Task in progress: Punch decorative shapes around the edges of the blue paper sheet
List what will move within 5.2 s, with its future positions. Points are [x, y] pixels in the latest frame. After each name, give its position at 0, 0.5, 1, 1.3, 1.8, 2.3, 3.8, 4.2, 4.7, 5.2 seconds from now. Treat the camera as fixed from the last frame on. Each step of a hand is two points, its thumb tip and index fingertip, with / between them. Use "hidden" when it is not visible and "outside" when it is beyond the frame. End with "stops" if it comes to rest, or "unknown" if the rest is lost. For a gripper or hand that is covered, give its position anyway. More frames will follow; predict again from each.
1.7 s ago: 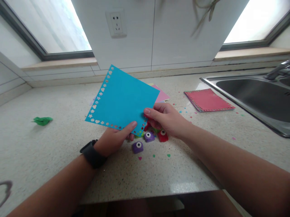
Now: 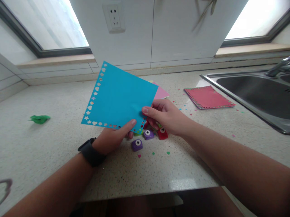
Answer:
blue paper sheet: [120, 98] [119, 100] [118, 101] [117, 102] [119, 100] [126, 102] [137, 107] [142, 98] [143, 96] [133, 104]
red craft punch: [146, 112] [145, 112] [145, 110] [152, 103] [167, 98] hidden hidden hidden hidden hidden
left hand: [136, 121]/[132, 132] [136, 121]/[132, 132] [136, 121]/[133, 131] [136, 119]/[131, 132] [133, 118]/[127, 134] [132, 120]/[134, 119] [133, 122]/[138, 120] [133, 120]/[130, 133] [132, 119]/[132, 131] [131, 118]/[135, 111]
right hand: [140, 109]/[148, 118] [139, 111]/[147, 117] [141, 104]/[146, 115] [149, 94]/[150, 107] [165, 90]/[168, 103] [167, 99]/[170, 106] [155, 104]/[159, 111] [160, 97]/[161, 104] [160, 96]/[159, 102] [153, 102]/[156, 109]

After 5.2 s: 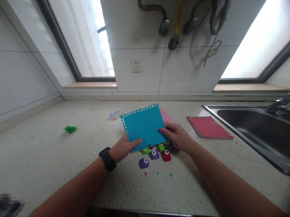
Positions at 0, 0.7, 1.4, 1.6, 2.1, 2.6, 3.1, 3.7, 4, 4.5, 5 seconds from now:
blue paper sheet: [145, 127] [132, 119] [127, 122] [127, 123] [127, 124] [128, 128] [131, 127] [137, 122] [138, 124] stops
green craft punch: [161, 147] [161, 141] [172, 127] [171, 129] [170, 134] [168, 133] [165, 131] [161, 130] [158, 132] [155, 134] [154, 135]
left hand: [143, 139]/[145, 132] [138, 131]/[135, 127] [137, 132]/[132, 127] [138, 132]/[133, 127] [138, 134]/[133, 128] [140, 135]/[135, 130] [141, 135]/[138, 127] [142, 135]/[138, 126] [142, 135]/[139, 125] [144, 135]/[141, 126] [145, 136]/[142, 126]
right hand: [160, 128]/[161, 133] [161, 139]/[163, 139] [165, 136]/[170, 124] [164, 137]/[169, 126] [162, 140]/[168, 130] [160, 141]/[166, 130] [159, 138]/[160, 129] [157, 130]/[160, 136] [155, 129]/[159, 136] [152, 132]/[156, 137] [151, 132]/[156, 138]

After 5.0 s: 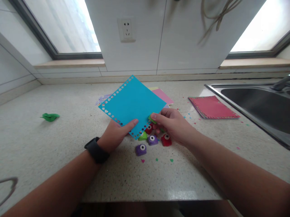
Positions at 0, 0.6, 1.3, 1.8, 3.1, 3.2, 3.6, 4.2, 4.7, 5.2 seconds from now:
blue paper sheet: [132, 106] [132, 105] [132, 105] [132, 106] [129, 102] [129, 102] [130, 102] [129, 100] [122, 97] [121, 97]
green craft punch: [153, 118] [153, 118] [152, 118] [153, 119] [159, 118] [159, 123] [159, 132] stops
left hand: [141, 120]/[137, 108] [140, 119]/[138, 109] [140, 119]/[139, 110] [140, 119]/[140, 113] [134, 117]/[133, 119] [133, 115]/[134, 117] [133, 116]/[134, 111] [133, 115]/[132, 111] [128, 111]/[127, 108] [127, 111]/[125, 107]
right hand: [149, 115]/[154, 121] [149, 115]/[154, 122] [148, 115]/[154, 122] [148, 116]/[153, 122] [157, 115]/[160, 121] [157, 122]/[158, 125] [156, 134]/[160, 136] [158, 119]/[153, 115] [146, 132]/[137, 125] [155, 123]/[147, 115]

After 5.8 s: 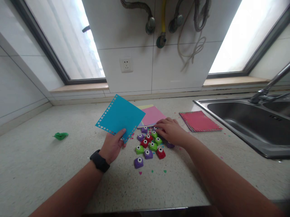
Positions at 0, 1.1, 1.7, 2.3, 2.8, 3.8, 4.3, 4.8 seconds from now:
blue paper sheet: [121, 118] [117, 122] [114, 126] [114, 126] [122, 123] [131, 122] stops
purple craft punch: [155, 129] [166, 113] [160, 132] [159, 131] [158, 126] [151, 130] [150, 131] [150, 132]
left hand: [127, 129]/[124, 125] [127, 130]/[124, 127] [128, 131]/[125, 128] [129, 131]/[125, 128] [130, 132]/[127, 130] [133, 135]/[130, 123] [134, 136]/[132, 126] [134, 136]/[131, 132]
right hand: [157, 129]/[154, 127] [166, 115]/[167, 111] [156, 138]/[161, 128] [155, 138]/[160, 129] [155, 130]/[154, 124] [149, 127]/[151, 133] [148, 128]/[150, 133] [147, 128]/[149, 133]

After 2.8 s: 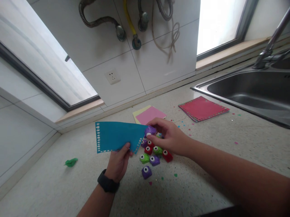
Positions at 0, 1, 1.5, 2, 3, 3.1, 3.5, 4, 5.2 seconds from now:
blue paper sheet: [119, 136] [128, 132] stops
purple craft punch: [150, 131] [148, 136] [148, 137] [148, 137] [147, 138] [147, 138] [147, 138] [147, 138] [156, 133]
left hand: [129, 143]/[127, 141] [132, 145]/[128, 133] [133, 146]/[131, 135] [133, 147]/[131, 142] [134, 145]/[134, 143] [134, 145]/[134, 142] [134, 145]/[133, 138] [135, 145]/[135, 140] [133, 144]/[131, 151]
right hand: [148, 137]/[146, 130] [144, 133]/[148, 138] [143, 135]/[149, 138] [143, 135]/[148, 139] [143, 136]/[148, 139] [143, 136]/[148, 139] [143, 136]/[147, 139] [142, 137]/[148, 140] [151, 132]/[155, 133]

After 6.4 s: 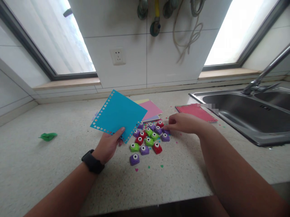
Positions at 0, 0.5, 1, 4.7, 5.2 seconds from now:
purple craft punch: [166, 130] [167, 123] [167, 107] [158, 129] [157, 128]
right hand: [164, 127]/[172, 128] [168, 122]/[170, 122] [166, 111]/[169, 106] [153, 137]/[159, 126] [152, 135]/[157, 125]

